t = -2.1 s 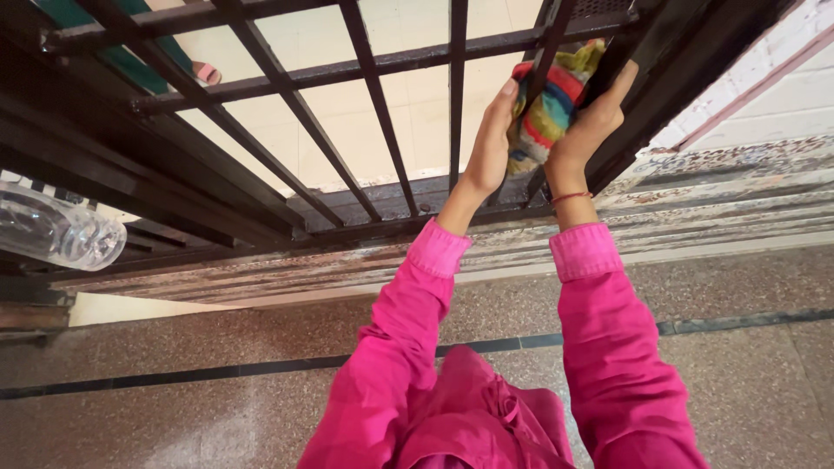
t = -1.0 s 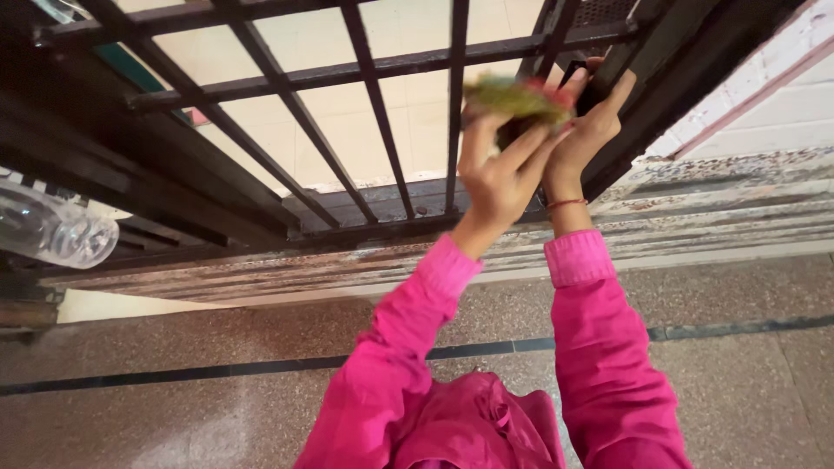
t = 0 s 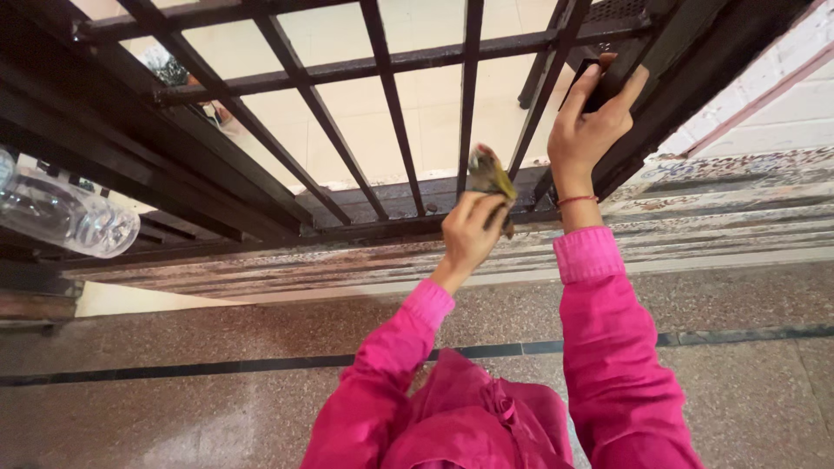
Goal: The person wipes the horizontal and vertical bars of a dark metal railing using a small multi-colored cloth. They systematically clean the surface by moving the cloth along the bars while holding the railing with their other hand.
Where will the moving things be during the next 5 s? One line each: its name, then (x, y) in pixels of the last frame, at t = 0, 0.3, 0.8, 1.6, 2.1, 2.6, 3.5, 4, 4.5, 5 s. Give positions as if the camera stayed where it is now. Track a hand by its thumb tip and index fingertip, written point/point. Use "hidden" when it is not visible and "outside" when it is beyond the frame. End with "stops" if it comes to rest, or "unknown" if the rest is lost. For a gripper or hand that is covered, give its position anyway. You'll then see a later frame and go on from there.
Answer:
small multi-colored cloth: (490, 180) (441, 98) (429, 144) (445, 80) (461, 179) (466, 185) (452, 203) (486, 271) (492, 78) (449, 171)
left hand: (506, 203)/(501, 196) (452, 120)/(430, 119) (423, 163)/(406, 153) (449, 109)/(443, 95) (463, 183)/(456, 181) (472, 196)/(467, 188) (464, 212)/(455, 204) (477, 269)/(472, 257) (402, 151)/(389, 122) (383, 117)/(405, 128)
right hand: (594, 68)/(618, 54) (594, 68)/(614, 55) (552, 70)/(569, 59) (558, 67)/(577, 54) (570, 64)/(585, 54) (578, 60)/(594, 50) (571, 78)/(583, 65) (478, 271)/(487, 231) (505, 87)/(508, 75) (458, 184)/(445, 177)

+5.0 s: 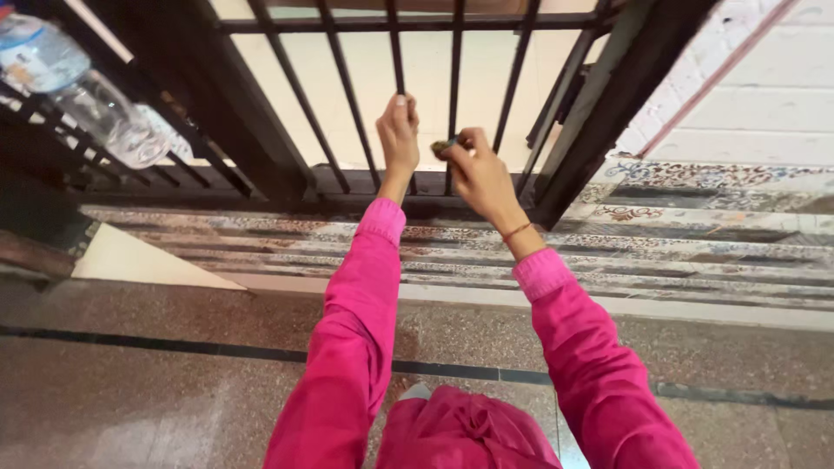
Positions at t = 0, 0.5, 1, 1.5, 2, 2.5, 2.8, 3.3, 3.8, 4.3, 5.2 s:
small multi-colored cloth: (447, 147) (448, 83) (447, 191) outside (540, 165) (581, 71) (523, 197) (666, 27) (617, 106) (613, 87) (581, 133)
right hand: (453, 161)/(443, 151) (449, 100)/(444, 85) (451, 205)/(448, 195) (599, 27)/(600, 13) (545, 172)/(548, 162) (584, 91)/(610, 55) (525, 202)/(536, 181) (673, 28)/outside (609, 127)/(618, 96) (595, 103)/(603, 79) (571, 144)/(571, 136)

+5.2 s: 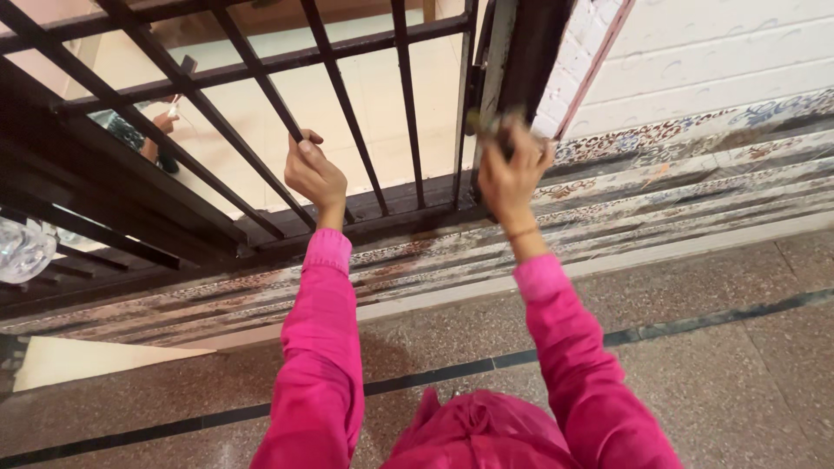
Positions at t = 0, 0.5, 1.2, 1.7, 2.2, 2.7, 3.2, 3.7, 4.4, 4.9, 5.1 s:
small multi-colored cloth: (490, 126) (491, 125) (493, 128) (522, 53) (508, 134) (508, 47) (469, 177) (475, 107) (479, 117) (477, 136) (459, 181)
right hand: (484, 139)/(481, 132) (487, 137)/(484, 131) (473, 157)/(478, 153) (496, 91)/(488, 82) (484, 161)/(472, 142) (496, 92)/(510, 55) (468, 197)/(472, 179) (478, 112)/(482, 80) (458, 140)/(444, 118) (458, 145)/(447, 122) (456, 183)/(449, 161)

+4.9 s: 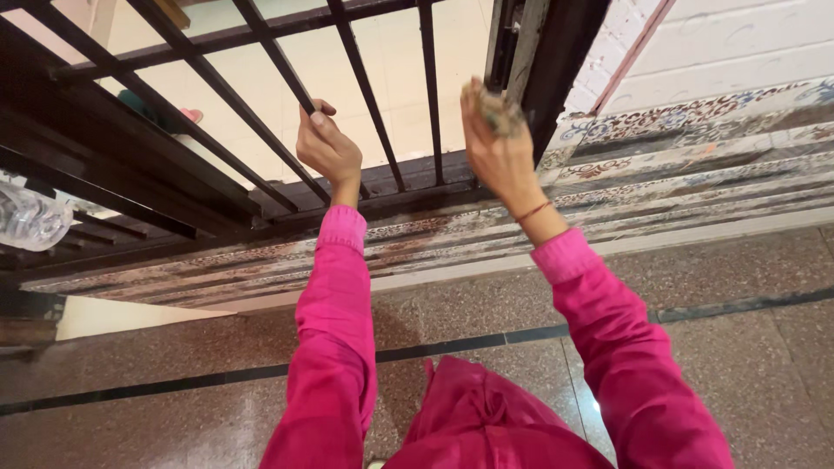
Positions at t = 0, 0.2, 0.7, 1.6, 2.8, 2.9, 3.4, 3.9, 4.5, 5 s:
small multi-colored cloth: (500, 112) (478, 160) (471, 232) (492, 169) (481, 188) (465, 177) (463, 194) (455, 174) (519, 94) (490, 179)
right hand: (478, 121)/(467, 96) (475, 161)/(468, 137) (480, 214)/(483, 199) (462, 204)/(473, 158) (451, 211)/(451, 175) (449, 203)/(448, 160) (439, 225)/(441, 182) (444, 204)/(442, 173) (505, 112)/(529, 69) (485, 183)/(492, 162)

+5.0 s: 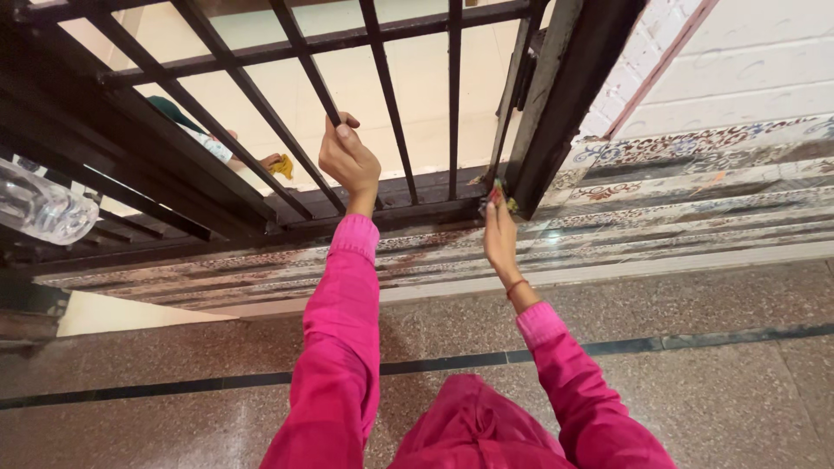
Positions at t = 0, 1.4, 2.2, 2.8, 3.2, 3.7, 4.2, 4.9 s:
small multi-colored cloth: (498, 197) (523, 29) (485, 97) (462, 184) (452, 67) (461, 194) (454, 66) (453, 58)
right hand: (492, 200)/(500, 180) (535, 45)/(541, 8) (484, 128)/(491, 92) (453, 191)/(452, 181) (451, 95)/(463, 59) (454, 206)/(455, 188) (434, 106)/(434, 80) (432, 99)/(420, 78)

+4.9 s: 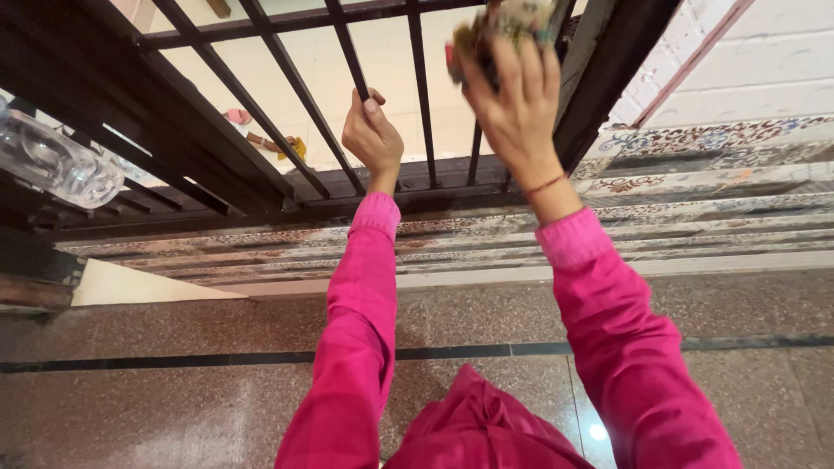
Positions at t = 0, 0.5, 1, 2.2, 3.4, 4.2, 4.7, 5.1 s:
small multi-colored cloth: (500, 34) (474, 151) (415, 34) (438, 151) (430, 186) outside outside (513, 12)
right hand: (473, 78)/(464, 53) (466, 169)/(464, 155) (424, 76)/(423, 47) (438, 165)/(442, 158) (449, 205)/(445, 189) (521, 41)/(514, 3) (510, 0)/outside (521, 41)/outside

